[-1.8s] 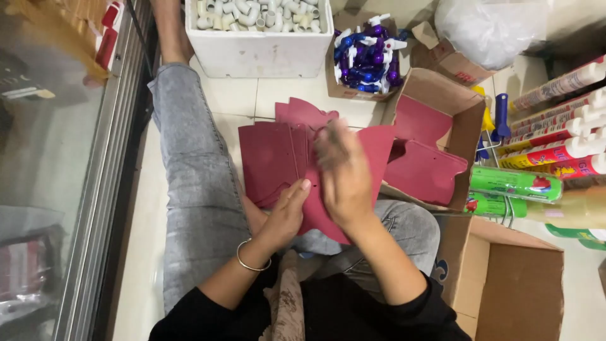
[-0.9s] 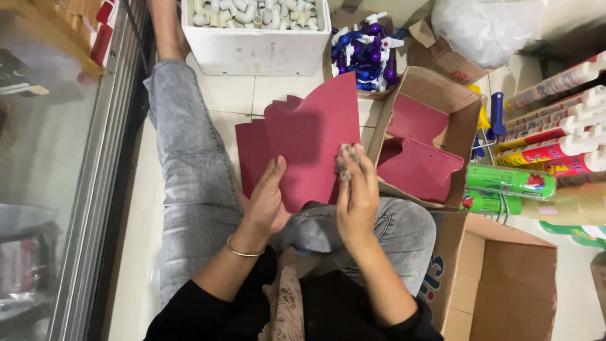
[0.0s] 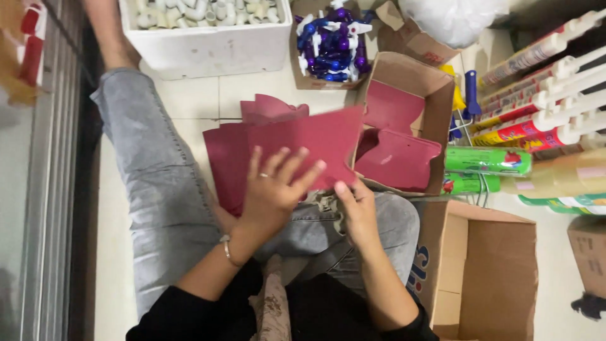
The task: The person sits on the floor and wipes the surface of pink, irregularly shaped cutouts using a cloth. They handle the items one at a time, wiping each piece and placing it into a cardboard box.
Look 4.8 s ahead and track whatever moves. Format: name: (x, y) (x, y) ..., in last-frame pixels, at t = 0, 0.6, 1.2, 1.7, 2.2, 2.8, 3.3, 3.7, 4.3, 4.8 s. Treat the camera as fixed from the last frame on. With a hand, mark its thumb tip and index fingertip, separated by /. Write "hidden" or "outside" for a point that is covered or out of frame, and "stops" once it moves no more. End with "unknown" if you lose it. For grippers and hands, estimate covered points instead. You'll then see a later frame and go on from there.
grey-brown wiping cloth: (329, 206) (444, 137) (418, 127) hidden hidden (289, 181) (279, 184) (326, 172) (246, 177) (245, 171)
pink plastic cutout: (311, 150) (417, 104) (402, 100) (395, 108) (394, 107) (388, 106) stops
pink plastic cutout: (227, 166) (227, 166) (227, 166) (227, 166) (227, 166) (227, 166) (243, 160) (266, 189) (286, 173) (304, 171)
left hand: (307, 183)/(320, 164) (268, 186)/(267, 166) (274, 190)/(277, 174) (273, 187)/(278, 173) (271, 185)/(275, 172) (254, 179)/(246, 166) (260, 178)/(255, 164) (262, 179)/(237, 146) (272, 195)/(273, 172) (288, 196)/(290, 174)
right hand: (337, 185)/(332, 175) (448, 109)/(452, 123) (400, 102)/(414, 121) (383, 132)/(399, 129) (383, 131)/(391, 121) (277, 183)/(279, 174) (265, 188)/(280, 174) (319, 191)/(316, 179) (256, 183)/(241, 160) (248, 179)/(239, 157)

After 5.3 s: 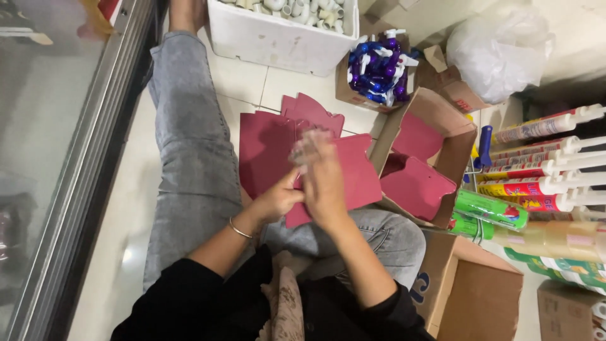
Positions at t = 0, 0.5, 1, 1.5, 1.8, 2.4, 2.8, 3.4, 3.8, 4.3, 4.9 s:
grey-brown wiping cloth: (303, 152) (357, 146) (365, 139) (326, 178) (400, 167) (300, 216) (316, 164) (331, 158) (355, 149) (310, 179) (300, 199)
pink plastic cutout: (336, 177) (328, 170) (322, 161) (313, 141) (317, 155) (326, 161) (331, 177) (342, 186) (327, 189) (330, 156) (320, 145)
left hand: (308, 196)/(315, 162) (314, 187)/(311, 155) (302, 148)/(321, 153) (274, 130)/(303, 135) (278, 145)/(297, 148) (292, 158)/(290, 152) (295, 169)/(292, 165) (309, 180)/(327, 179) (297, 185)/(314, 188) (288, 160)/(307, 157) (274, 149)/(301, 155)
right hand: (304, 166)/(299, 147) (353, 158)/(361, 136) (362, 150)/(366, 128) (332, 192)/(322, 174) (409, 166)/(409, 158) (299, 238)/(290, 221) (314, 179)/(316, 150) (330, 173)/(327, 146) (353, 165)/(348, 146) (308, 194)/(305, 182) (304, 212)/(296, 200)

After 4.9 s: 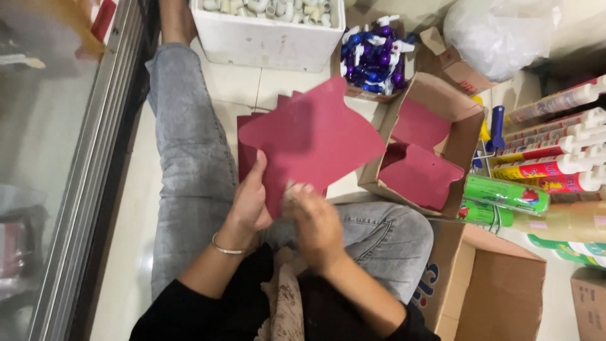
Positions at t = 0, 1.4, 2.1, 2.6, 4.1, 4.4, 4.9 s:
grey-brown wiping cloth: (293, 197) (447, 146) hidden hidden (299, 170) (294, 172) (346, 166)
pink plastic cutout: (311, 142) (430, 121) (422, 130) (422, 127) stops
pink plastic cutout: (245, 156) (245, 156) (245, 156) (245, 156) (245, 156) (270, 152) (304, 191)
left hand: (262, 149)/(291, 153) (279, 179)/(286, 165) (280, 172)/(286, 160) (280, 173)/(285, 160) (279, 186)/(268, 169) (281, 188)/(272, 171) (299, 191)/(286, 198)
right hand: (297, 210)/(289, 198) (453, 128)/(444, 134) (415, 157)/(418, 156) (416, 157)/(430, 160) (293, 165)/(299, 155) (286, 165)/(297, 160) (337, 175)/(342, 168)

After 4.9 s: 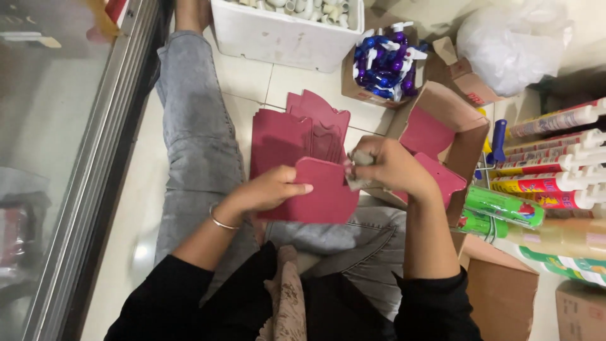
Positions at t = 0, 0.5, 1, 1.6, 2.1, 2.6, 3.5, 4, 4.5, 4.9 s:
grey-brown wiping cloth: (358, 170) (343, 159) (311, 158) (301, 173) (331, 159) (308, 162) (370, 156) (359, 176) (394, 197) (309, 225)
pink plastic cutout: (314, 192) (320, 185) (339, 177) (346, 184) (346, 186) (351, 183) (317, 157) (316, 155) (347, 157) (325, 161)
left hand: (309, 191)/(294, 198) (312, 161)/(323, 166) (301, 151)/(315, 150) (287, 147)/(319, 152) (304, 157)/(317, 153) (300, 153)/(322, 160) (269, 130)/(309, 144) (260, 129)/(295, 143) (285, 141)/(282, 152) (285, 162)/(287, 154)
right hand: (349, 178)/(353, 171) (352, 164)/(356, 162) (296, 184)/(306, 151) (295, 196)/(289, 174) (326, 183)/(324, 160) (303, 181)/(306, 161) (365, 167)/(371, 145) (357, 187)/(353, 162) (377, 179)/(386, 187) (304, 236)/(299, 216)

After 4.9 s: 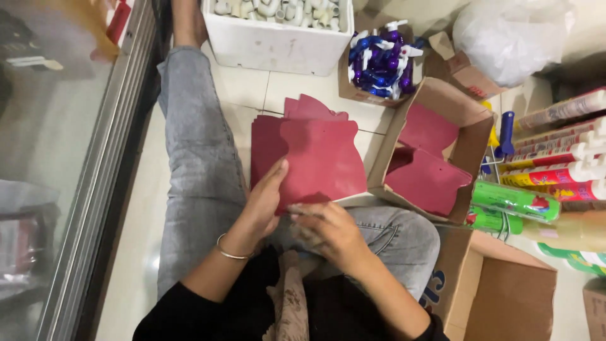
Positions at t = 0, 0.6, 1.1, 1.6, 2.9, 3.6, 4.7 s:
grey-brown wiping cloth: (303, 227) (371, 140) (333, 147) (366, 141) (377, 171) hidden hidden
pink plastic cutout: (320, 163) (329, 180) (340, 178) (331, 177) (310, 150) (410, 173) (428, 133)
left hand: (280, 166)/(284, 158) (287, 182)/(306, 174) (288, 184)/(302, 181) (285, 175)/(317, 174) (263, 152)/(287, 144) (332, 201)/(344, 154) (279, 152)/(273, 141)
right hand: (298, 238)/(294, 219) (363, 154)/(374, 132) (330, 161)/(333, 133) (362, 151)/(371, 128) (379, 177)/(383, 162) (445, 185)/(443, 186) (418, 159)/(426, 151)

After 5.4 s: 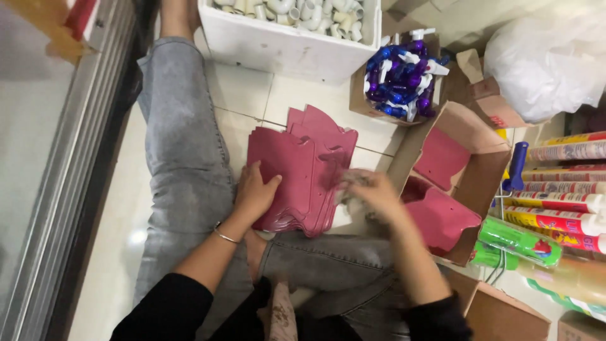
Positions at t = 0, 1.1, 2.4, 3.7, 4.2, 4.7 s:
grey-brown wiping cloth: (350, 189) (385, 228) (319, 232) (308, 263) (292, 280) (381, 250)
pink plastic cutout: (281, 177) (313, 220) (346, 245) (335, 211) (328, 199) (339, 214)
left hand: (279, 174)/(259, 160) (284, 163)/(281, 178) (304, 262)/(314, 263) (282, 192)/(314, 198) (271, 184)/(303, 186) (282, 194)/(307, 195)
right hand: (342, 192)/(341, 175) (375, 223)/(370, 202) (326, 256)/(312, 228) (310, 265)/(287, 278) (304, 293)/(288, 276) (397, 228)/(385, 218)

